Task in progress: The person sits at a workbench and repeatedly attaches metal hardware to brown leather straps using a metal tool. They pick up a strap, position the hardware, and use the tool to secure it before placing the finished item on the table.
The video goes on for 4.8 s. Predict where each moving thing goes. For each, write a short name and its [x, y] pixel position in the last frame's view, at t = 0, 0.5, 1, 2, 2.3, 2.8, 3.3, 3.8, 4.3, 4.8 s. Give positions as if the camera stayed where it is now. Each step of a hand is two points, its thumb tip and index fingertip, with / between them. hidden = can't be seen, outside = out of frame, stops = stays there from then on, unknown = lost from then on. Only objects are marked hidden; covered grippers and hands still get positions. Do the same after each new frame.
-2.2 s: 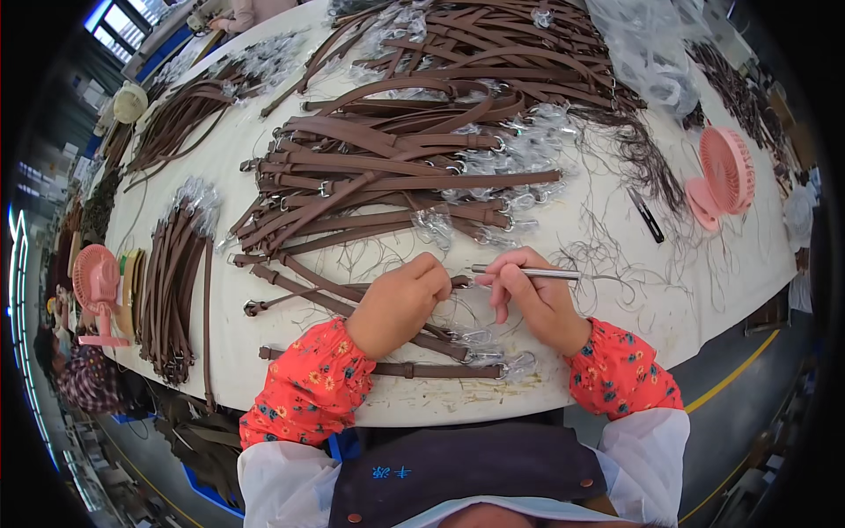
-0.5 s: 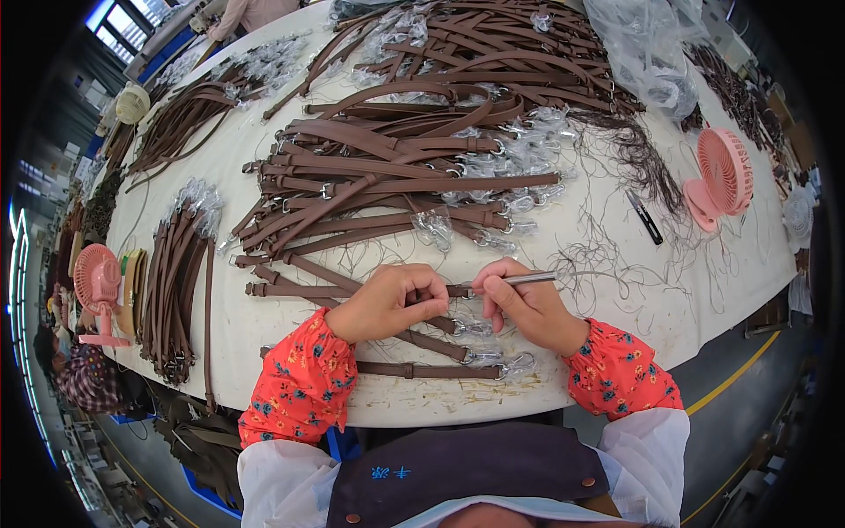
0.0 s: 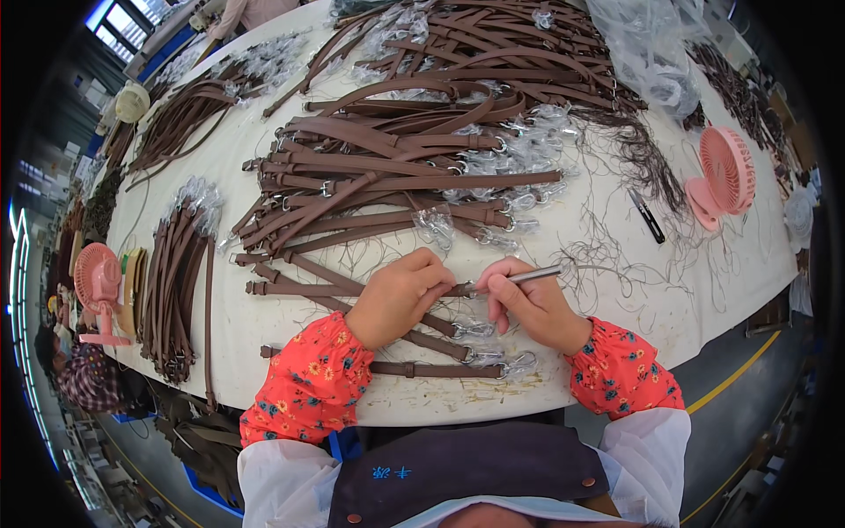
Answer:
silver pen-shaped metal tool: [520, 277] [519, 278] [519, 279] [542, 241] [545, 243] [502, 279] [530, 269] [545, 258] [531, 272] [528, 272]
brown leather strap with clasp: [354, 290] [354, 291] [355, 290] [349, 319] stops
brown leather strap with clasp: [416, 182] [416, 182] [416, 182] [408, 202] [391, 295] [368, 294] [366, 282] stops
left hand: [444, 292]/[448, 284] [445, 291]/[445, 285] [446, 291]/[445, 285] [380, 211]/[392, 172] [409, 298]/[439, 272] [287, 253]/[284, 252] [472, 312]/[480, 294] [457, 298]/[460, 292] stops
right hand: [495, 279]/[481, 289] [492, 282]/[478, 292] [492, 283]/[478, 291] [515, 248]/[520, 234] [522, 245]/[530, 238] [484, 303]/[487, 285] [507, 281]/[501, 251] [532, 251]/[513, 265] [504, 276]/[495, 294] [499, 278]/[495, 305]

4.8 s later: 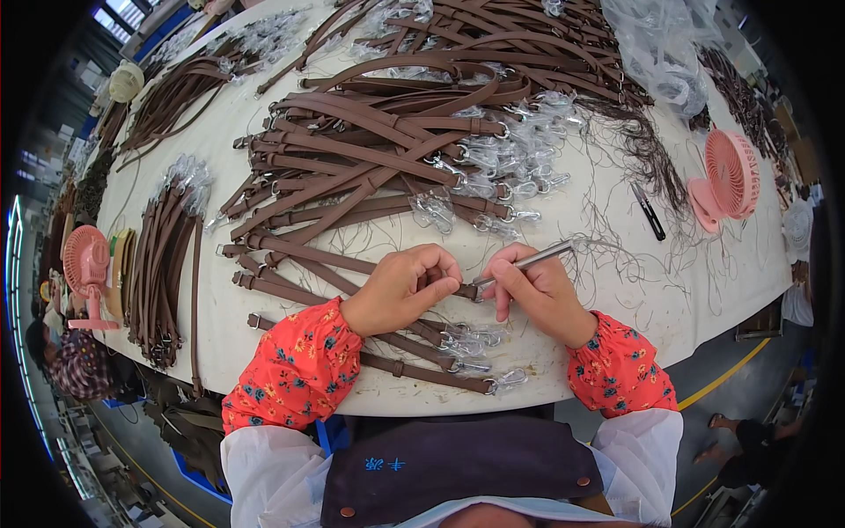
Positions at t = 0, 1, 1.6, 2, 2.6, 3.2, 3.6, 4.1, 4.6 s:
silver pen-shaped metal tool: [527, 261] [538, 250] [523, 263] [524, 262] [542, 252] [556, 240] [528, 258] stops
right hand: [497, 267]/[491, 294] [522, 244]/[502, 264] [496, 269]/[486, 290] [495, 269]/[489, 292] [521, 245]/[502, 255] [548, 231]/[519, 239] [504, 257]/[489, 277] [500, 260]/[485, 282] [509, 254]/[490, 271]

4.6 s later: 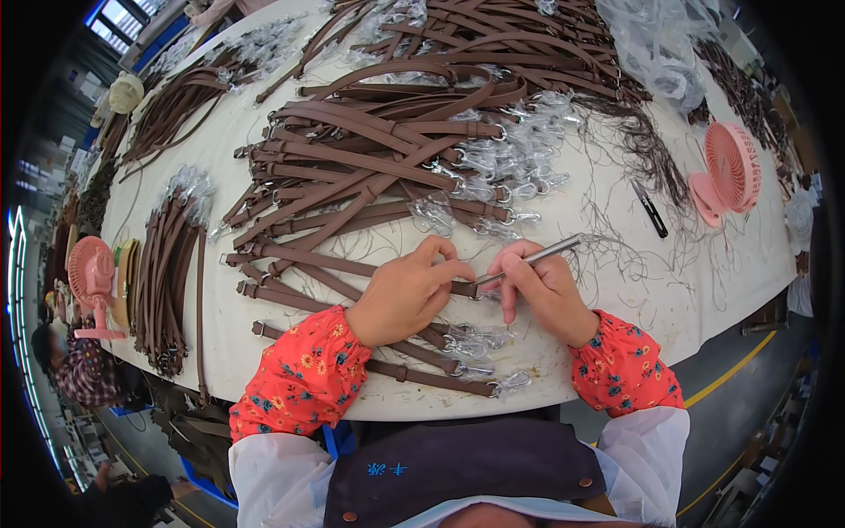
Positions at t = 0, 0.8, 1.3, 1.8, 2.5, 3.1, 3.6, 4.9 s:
silver pen-shaped metal tool: [531, 259] [524, 265] [525, 265] [524, 265] [533, 267] [508, 277] [514, 273] [529, 263]
brown leather strap with clasp: [357, 267] [354, 269] [354, 268] [354, 269] [346, 283] stops
brown leather strap with clasp: [368, 161] [368, 161] [368, 161] [368, 161] [361, 160] [362, 281] [362, 263] [350, 265]
left hand: [447, 289]/[459, 282] [449, 288]/[445, 281] [449, 290]/[445, 283] [450, 291]/[446, 284] [387, 206]/[396, 171] [442, 286]/[444, 279] [410, 251]/[399, 236] [449, 271]/[446, 266]
right hand: [508, 256]/[491, 274] [497, 271]/[487, 291] [495, 271]/[500, 318] [496, 270]/[489, 301] [507, 261]/[492, 254] [487, 280]/[484, 271] [492, 276]/[486, 257] [504, 264]/[492, 280]

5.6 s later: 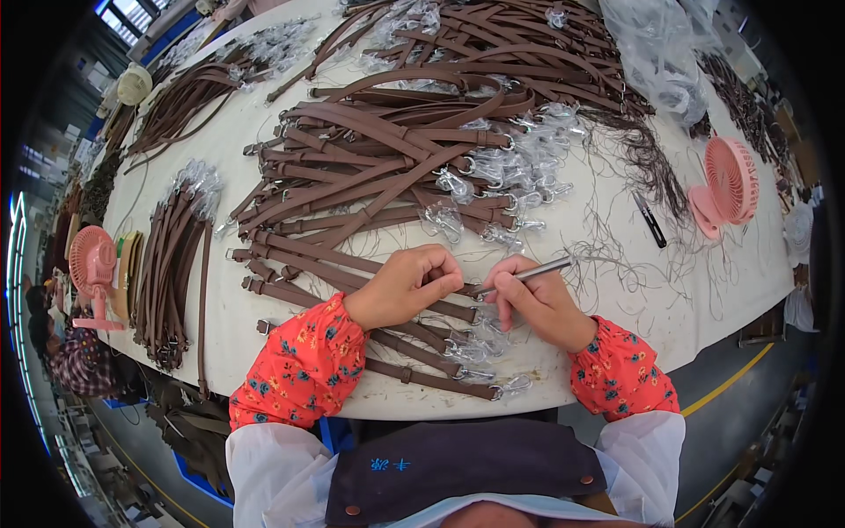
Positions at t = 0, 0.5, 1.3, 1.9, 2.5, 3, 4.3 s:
silver pen-shaped metal tool: [528, 273] [529, 273] [531, 270] [529, 269] [539, 265] [548, 258] [531, 269]
right hand: [500, 278]/[488, 288] [499, 277]/[487, 287] [504, 272]/[492, 283] [501, 272]/[488, 282] [514, 262]/[498, 271] [527, 251]/[508, 255] [502, 274]/[489, 284]

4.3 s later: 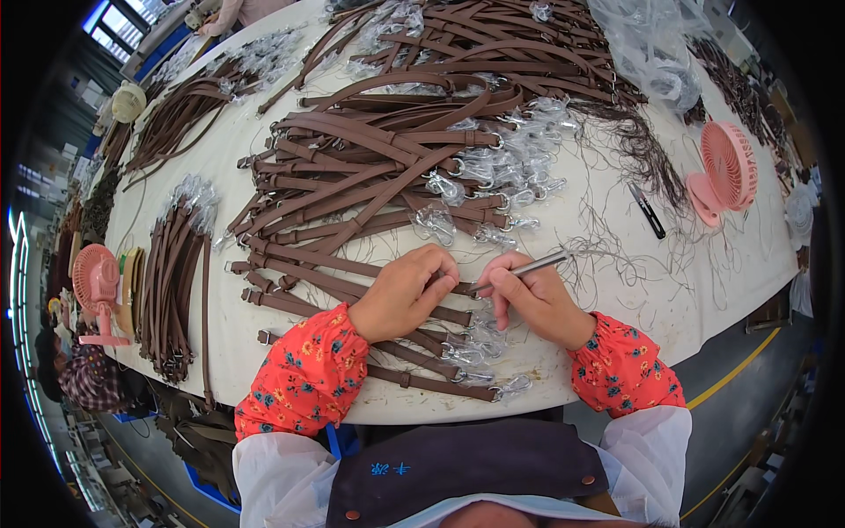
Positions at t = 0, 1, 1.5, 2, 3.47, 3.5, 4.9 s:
silver pen-shaped metal tool: [526, 268] [528, 266] [516, 282] [529, 268] [534, 243] [533, 244] [525, 254]
brown leather strap with clasp: [360, 269] [351, 285] stops
brown leather strap with clasp: [378, 199] [378, 199] [384, 195] [388, 278] [363, 253] stops
left hand: [447, 281]/[449, 277] [430, 250]/[430, 247] [407, 201]/[411, 182] [442, 291]/[463, 279] [455, 272]/[456, 264] [455, 271]/[454, 264] [452, 277]/[449, 275]
right hand: [496, 274]/[484, 286] [501, 270]/[487, 277] [493, 281]/[481, 271] [498, 269]/[503, 259] [511, 239]/[496, 249] [508, 242]/[494, 253] [495, 256]/[485, 265]

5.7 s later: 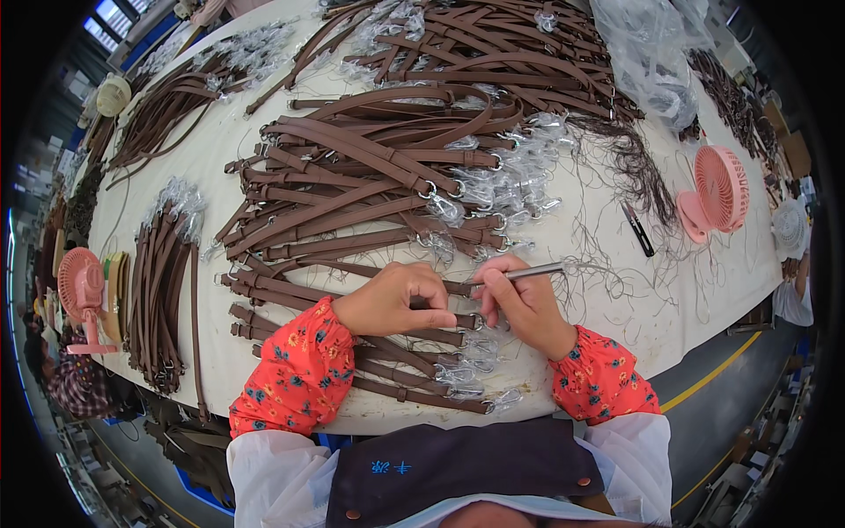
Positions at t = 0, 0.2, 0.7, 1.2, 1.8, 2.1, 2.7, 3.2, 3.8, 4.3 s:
silver pen-shaped metal tool: [520, 273] [527, 271] [533, 269] [537, 267] [529, 278] [521, 281] [517, 282] [517, 282] [516, 280] [534, 286]
left hand: [444, 322]/[442, 316] [450, 291]/[446, 278] [447, 300]/[439, 284] [451, 302]/[455, 281] [448, 286]/[447, 282] [445, 285]/[442, 281] [445, 287]/[440, 286] [443, 293]/[438, 290] [444, 304]/[437, 297] [442, 312]/[441, 306]
right hand: [489, 274]/[478, 280] [499, 270]/[485, 275] [510, 264]/[492, 267] [519, 259]/[496, 260] [501, 277]/[484, 285] [491, 285]/[478, 293] [485, 287]/[475, 295] [487, 284]/[475, 292] [488, 282]/[474, 288] [502, 282]/[484, 278]

